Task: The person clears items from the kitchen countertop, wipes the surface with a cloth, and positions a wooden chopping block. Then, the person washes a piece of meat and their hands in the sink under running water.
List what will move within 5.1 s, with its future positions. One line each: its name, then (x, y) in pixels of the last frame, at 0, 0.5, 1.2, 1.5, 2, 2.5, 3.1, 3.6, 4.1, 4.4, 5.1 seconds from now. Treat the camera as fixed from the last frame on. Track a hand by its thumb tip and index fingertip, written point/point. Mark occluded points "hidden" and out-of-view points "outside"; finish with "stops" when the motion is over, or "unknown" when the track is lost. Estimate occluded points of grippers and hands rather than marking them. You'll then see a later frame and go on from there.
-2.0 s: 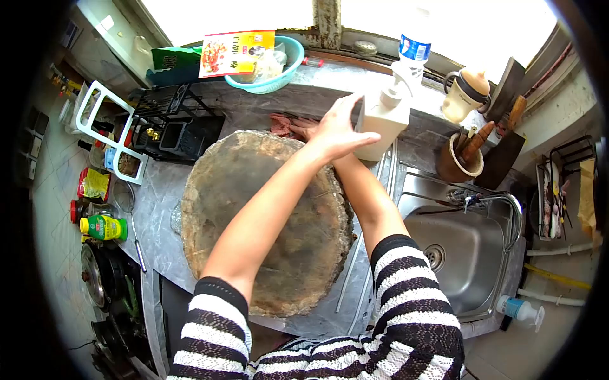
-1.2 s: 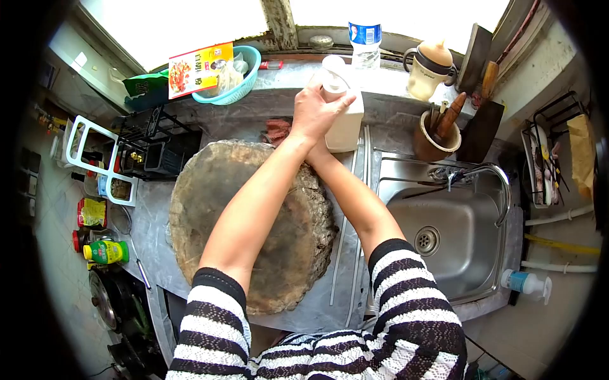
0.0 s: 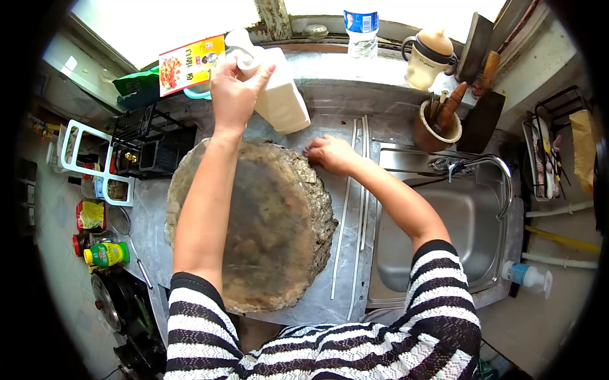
white pump bottle: (276, 90) (278, 106) (280, 112) stops
pink cleaning cloth: (312, 155) (336, 123) (371, 173) (334, 138) (377, 216) (358, 224) (354, 260) (383, 289) (344, 305) (353, 328) (390, 288)
left hand: (272, 65)/(261, 64) (278, 82)/(266, 75) (203, 164)/(181, 136) (219, 198)/(201, 170) (237, 235)/(216, 208) (253, 278)/(233, 258) (257, 327)/(245, 312) (257, 348)/(247, 337) (263, 348)/(253, 337) (274, 341)/(264, 330) (323, 322)/(314, 310)
right hand: (316, 162)/(310, 157) (335, 131)/(335, 114) (381, 170)/(367, 166) (332, 152)/(333, 129) (383, 215)/(370, 215) (362, 224)/(358, 223) (361, 260)/(354, 257) (385, 287)/(375, 285) (325, 327)/(316, 324) (366, 339)/(357, 338) (392, 296)/(390, 295)

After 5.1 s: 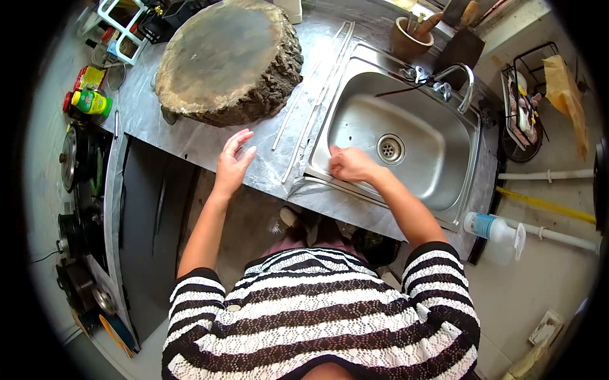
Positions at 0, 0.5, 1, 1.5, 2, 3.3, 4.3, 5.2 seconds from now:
pink cleaning cloth: (336, 158) (390, 156) (401, 146) (424, 121) (435, 118) (436, 120) (427, 119) (361, 106)
left hand: (255, 149)/(251, 135) (347, 167)/(351, 150) (366, 154)/(368, 135) (424, 129)/(420, 121) (440, 121)/(438, 113) (439, 106)/(437, 105) (423, 104)/(424, 107) (361, 111)/(360, 101)
right hand: (337, 168)/(334, 168) (391, 162)/(383, 152) (399, 148)/(396, 138) (447, 117)/(458, 106) (450, 96)/(451, 84) (445, 117)/(436, 106) (435, 109)/(430, 107) (359, 113)/(355, 105)

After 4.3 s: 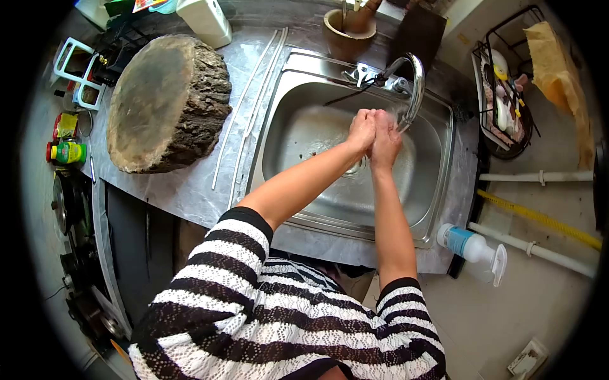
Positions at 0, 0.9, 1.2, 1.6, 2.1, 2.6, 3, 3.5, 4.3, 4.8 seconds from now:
pink cleaning cloth: (377, 128) (306, 122) (344, 155) (357, 145) (377, 138) (368, 134) (351, 137) (339, 137) (341, 138) (321, 145)
left hand: (372, 110)/(376, 112) (302, 129)/(302, 116) (307, 129)/(309, 119) (353, 131)/(349, 130) (381, 124)/(386, 128) (372, 115)/(373, 124) (358, 117)/(365, 127) (349, 118)/(358, 125) (343, 149)/(337, 139) (320, 164)/(323, 155)
right hand: (382, 117)/(378, 113) (306, 129)/(301, 119) (344, 163)/(340, 163) (360, 145)/(360, 142) (398, 128)/(413, 114) (388, 113)/(404, 99) (360, 136)/(359, 113) (347, 143)/(344, 105) (345, 135)/(350, 137) (329, 158)/(313, 130)

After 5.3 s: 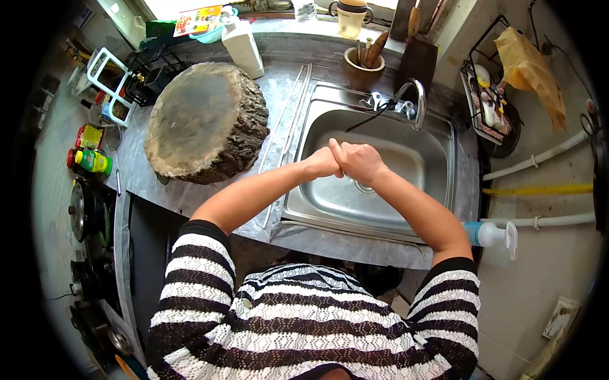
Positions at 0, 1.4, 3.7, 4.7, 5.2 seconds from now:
pink cleaning cloth: (340, 161) (331, 108) (282, 101) (237, 224) (229, 244)
left hand: (343, 174)/(344, 168) (300, 127)/(302, 119) (236, 103)/(238, 95) (198, 188)/(198, 180) (191, 233)/(190, 225)
right hand: (340, 159)/(333, 142) (332, 109)/(341, 108) (292, 115)/(291, 108) (253, 221)/(250, 217) (250, 236)/(242, 229)

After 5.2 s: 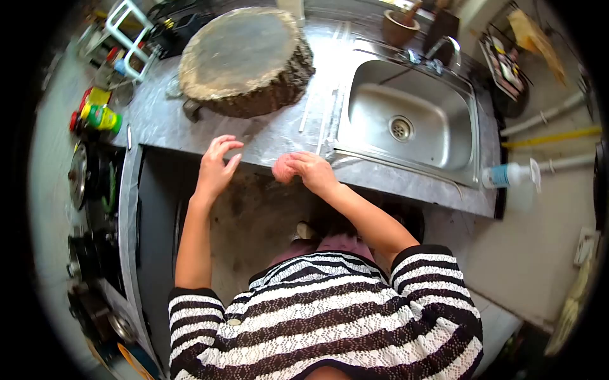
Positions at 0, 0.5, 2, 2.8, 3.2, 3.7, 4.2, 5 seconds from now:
pink cleaning cloth: (285, 168) (431, 181) (469, 154) (401, 77) (345, 58) stops
left hand: (238, 156)/(238, 146) (281, 160)/(285, 152) (372, 125)/(376, 116) (357, 109)/(355, 104) (357, 107)/(350, 106) (388, 60)/(419, 76) (415, 76)/(421, 84) (444, 72)/(449, 77)
right hand: (302, 167)/(293, 159) (425, 192)/(426, 182) (475, 161)/(477, 153) (413, 79)/(410, 74) (368, 52)/(368, 44) (447, 88)/(447, 83) (442, 76)/(446, 70) (440, 75)/(438, 60)

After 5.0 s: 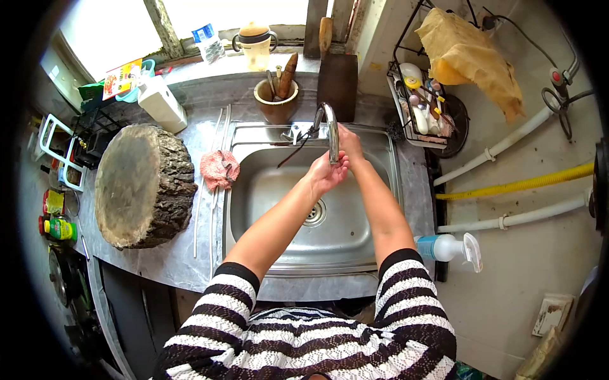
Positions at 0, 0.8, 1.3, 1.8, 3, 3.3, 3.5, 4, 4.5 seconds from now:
pink cleaning cloth: (219, 169) (219, 169) (219, 169) (219, 169) (219, 166) (217, 170) (248, 186) (290, 213) (264, 222)
left hand: (333, 146)/(340, 153) (334, 156)/(341, 162) (292, 147)/(328, 153) (353, 182)/(352, 166) (232, 175)/(227, 161) (214, 171)/(211, 165) (236, 175)/(239, 170) (274, 185)/(297, 190) (267, 198)/(274, 204)
right hand: (340, 140)/(334, 122) (331, 142)/(338, 127) (339, 158)/(326, 154) (346, 162)/(329, 167) (319, 152)/(334, 142) (300, 184)/(306, 167) (269, 187)/(271, 175) (305, 194)/(302, 189) (272, 222)/(262, 194)

